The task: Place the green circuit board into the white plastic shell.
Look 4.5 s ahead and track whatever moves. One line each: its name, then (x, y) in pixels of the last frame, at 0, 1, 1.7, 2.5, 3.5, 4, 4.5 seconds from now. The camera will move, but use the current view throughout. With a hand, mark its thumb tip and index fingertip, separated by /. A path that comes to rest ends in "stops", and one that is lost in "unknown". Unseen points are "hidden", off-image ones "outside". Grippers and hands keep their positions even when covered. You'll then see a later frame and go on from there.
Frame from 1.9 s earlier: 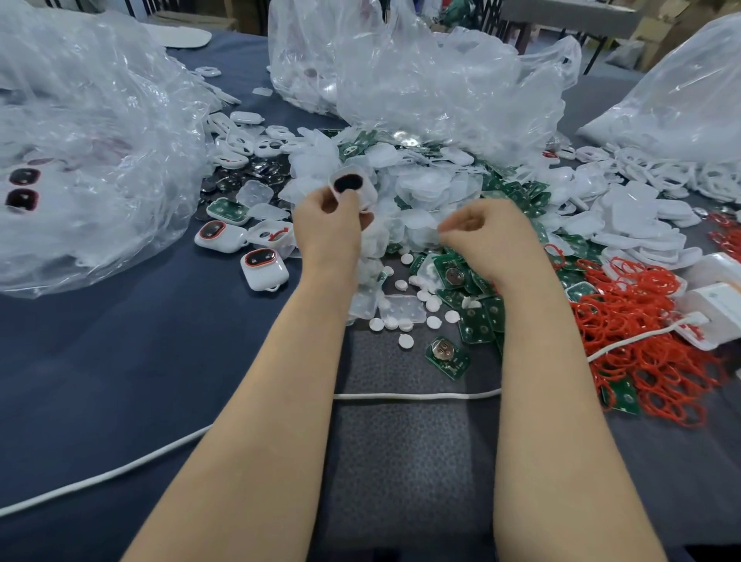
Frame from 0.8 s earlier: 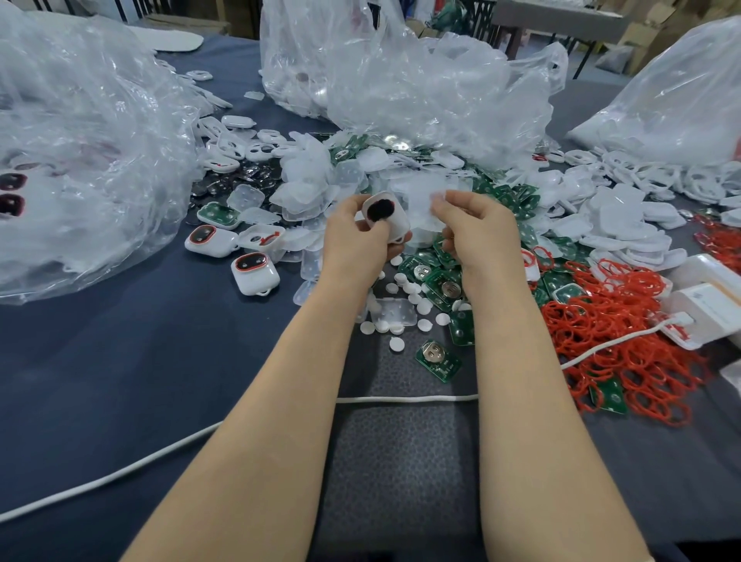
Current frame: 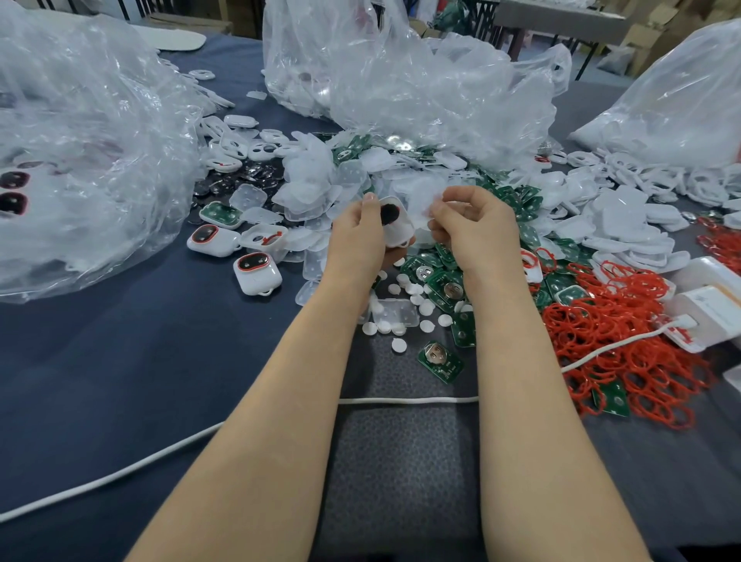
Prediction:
translucent plastic insert: (425, 200) (391, 215) (389, 215) (386, 215) (382, 214) (380, 216) (387, 217)
green circuit board: (421, 268) (421, 268) (421, 268) (421, 268) (421, 268) (417, 265) (427, 223)
left hand: (372, 198)/(393, 207) (385, 218)/(387, 205) (392, 225)/(385, 206) (391, 225)/(388, 206) (383, 209)/(384, 203) (377, 216)/(379, 204) (389, 215)/(383, 202)
right hand: (433, 202)/(436, 196) (407, 213)/(408, 212) (406, 210)/(407, 215) (405, 211)/(406, 214) (451, 224)/(446, 221) (416, 273)/(413, 254) (430, 204)/(440, 207)

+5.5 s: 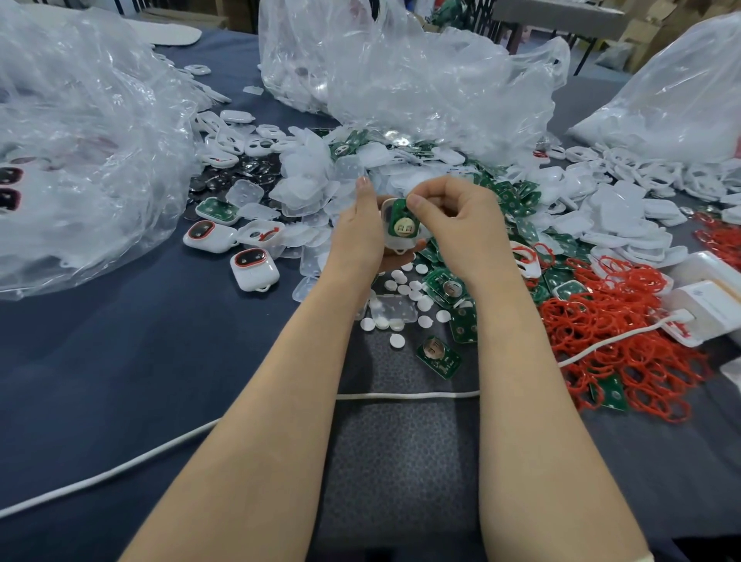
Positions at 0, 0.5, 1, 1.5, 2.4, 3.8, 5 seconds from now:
left hand: (360, 178)/(400, 206) (361, 178)/(401, 207) (360, 178)/(404, 208) (384, 180)/(413, 207) (403, 219)/(403, 199) (387, 216)/(400, 200) (405, 222)/(404, 195)
right hand: (407, 197)/(407, 197) (403, 199)/(401, 201) (404, 201)/(399, 202) (401, 202)/(412, 189) (415, 204)/(411, 196) (395, 217)/(398, 204) (419, 205)/(411, 192)

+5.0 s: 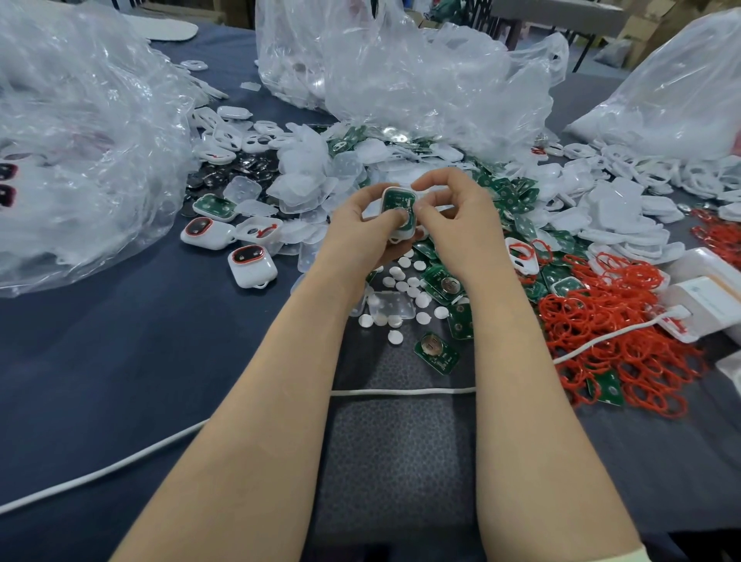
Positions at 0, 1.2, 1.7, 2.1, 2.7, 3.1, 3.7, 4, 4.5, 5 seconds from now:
green circuit board: (399, 211) (400, 211) (397, 209) (396, 211) (435, 184) (443, 185) (417, 194) (408, 203) (401, 214) (400, 216)
left hand: (403, 218)/(402, 191) (400, 215)/(399, 188) (398, 217)/(398, 192) (388, 221)/(398, 196) (391, 202)/(395, 198) (395, 222)/(395, 197) (399, 217)/(400, 195) (378, 203)/(400, 195) (377, 197)/(404, 198) (377, 197)/(403, 196)
right hand: (417, 201)/(410, 188) (426, 196)/(403, 192) (402, 208)/(404, 192) (397, 220)/(405, 195) (442, 180)/(446, 163) (452, 179)/(453, 167) (427, 186)/(424, 169) (418, 194)/(413, 181) (410, 202)/(401, 193) (410, 201)/(399, 192)

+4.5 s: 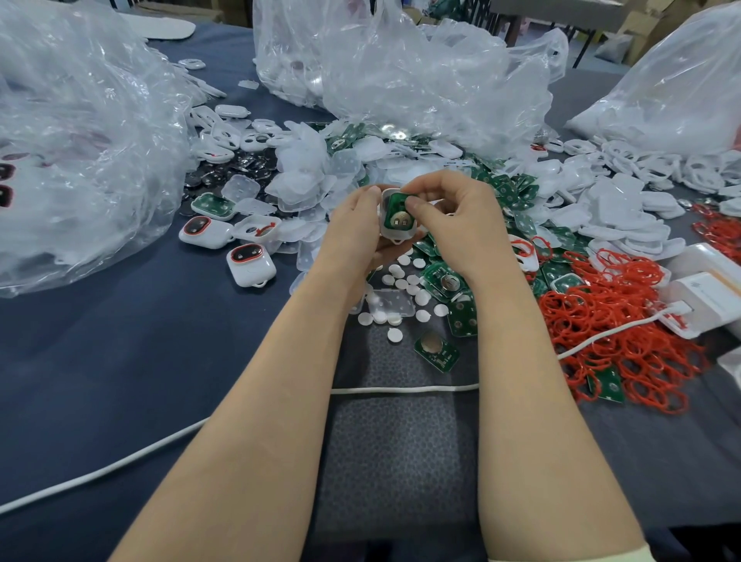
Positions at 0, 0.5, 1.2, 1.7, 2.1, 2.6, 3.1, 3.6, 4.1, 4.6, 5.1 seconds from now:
white plastic shell: (397, 216) (396, 216) (396, 208) (396, 210) (398, 205) (397, 208) (395, 207) (396, 207) (393, 205) (390, 204) (384, 196)
green circuit board: (399, 212) (398, 213) (398, 204) (398, 206) (397, 203) (396, 206) (396, 206) (397, 206) (392, 204) (389, 202) (383, 195)
left hand: (375, 195)/(402, 196) (375, 194)/(401, 194) (374, 190)/(397, 188) (380, 191)/(398, 187) (395, 207)/(399, 186) (399, 213)/(398, 188) (402, 216)/(397, 184) (404, 216)/(403, 187) (396, 215)/(397, 186) (392, 210)/(389, 182) (389, 201)/(380, 173)
right hand: (408, 200)/(399, 190) (408, 199)/(397, 190) (413, 188)/(406, 182) (410, 190)/(403, 184) (404, 188)/(402, 189) (413, 192)/(406, 186) (417, 190)/(405, 182) (416, 194)/(405, 188) (404, 194)/(405, 183) (464, 188)/(455, 173) (514, 214)/(513, 199)

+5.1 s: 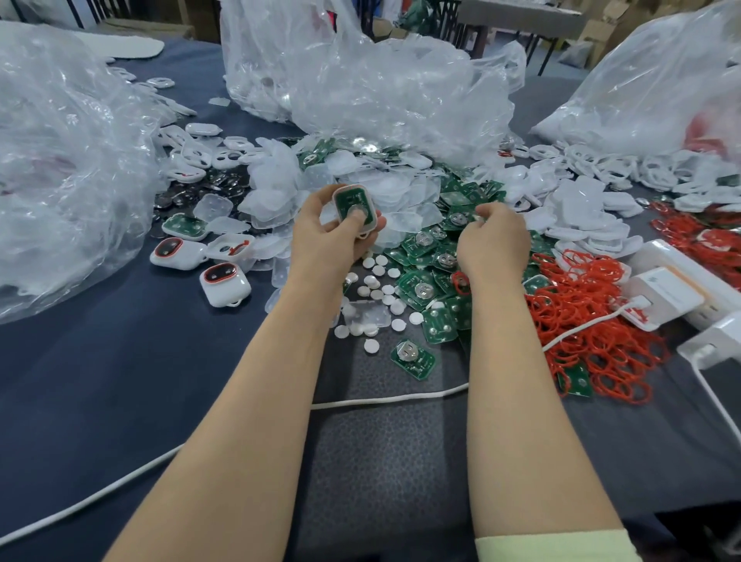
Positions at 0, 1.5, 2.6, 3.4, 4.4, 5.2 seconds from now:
white plastic back cover: hidden (421, 187) (392, 201) (400, 213) (386, 222) (386, 223)
left hand: (361, 214)/(350, 188) (364, 213)/(351, 193) (354, 221)/(344, 194) (365, 221)/(353, 194) (345, 218)/(350, 196) (343, 220)/(351, 195)
right hand: (482, 220)/(481, 205) (410, 194)/(406, 178) (402, 204)/(397, 189) (408, 201)/(413, 184) (356, 221)/(357, 206) (353, 222)/(359, 209)

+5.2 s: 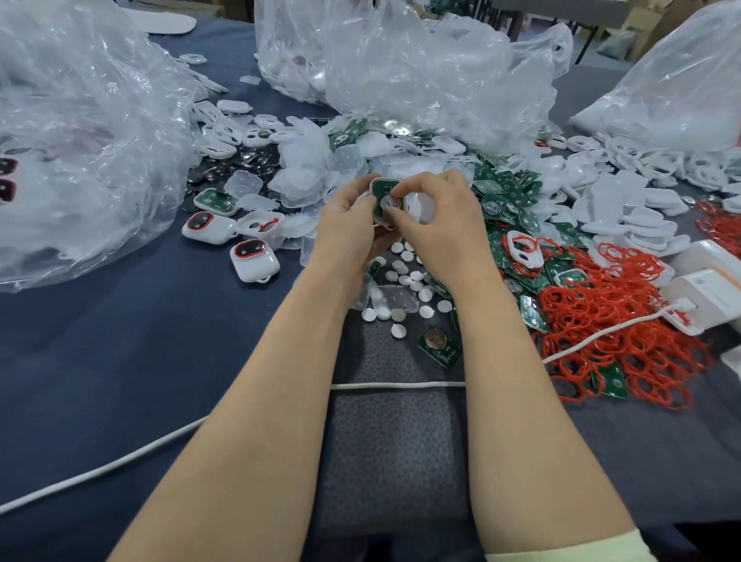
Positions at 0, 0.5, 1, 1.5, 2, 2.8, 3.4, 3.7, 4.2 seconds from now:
white plastic shell: (387, 203) (385, 201) (386, 204) (392, 208) (400, 215) stops
translucent plastic insert: hidden hidden hidden (391, 197) (397, 221) hidden hidden hidden hidden
green circuit board: (387, 199) (386, 202) (386, 202) (394, 217) (410, 208) (404, 216) stops
white plastic back cover: (419, 207) (425, 206) (420, 205) (433, 206) (453, 209) (440, 207) stops
left hand: (375, 202)/(384, 177) (374, 197)/(385, 178) (378, 206)/(381, 178) (366, 188)/(393, 190) (373, 183)/(403, 195) stops
right hand: (386, 205)/(392, 191) (405, 197)/(384, 192) (387, 201)/(393, 181) (400, 207)/(407, 200) (418, 194)/(426, 198) (414, 193)/(418, 194) stops

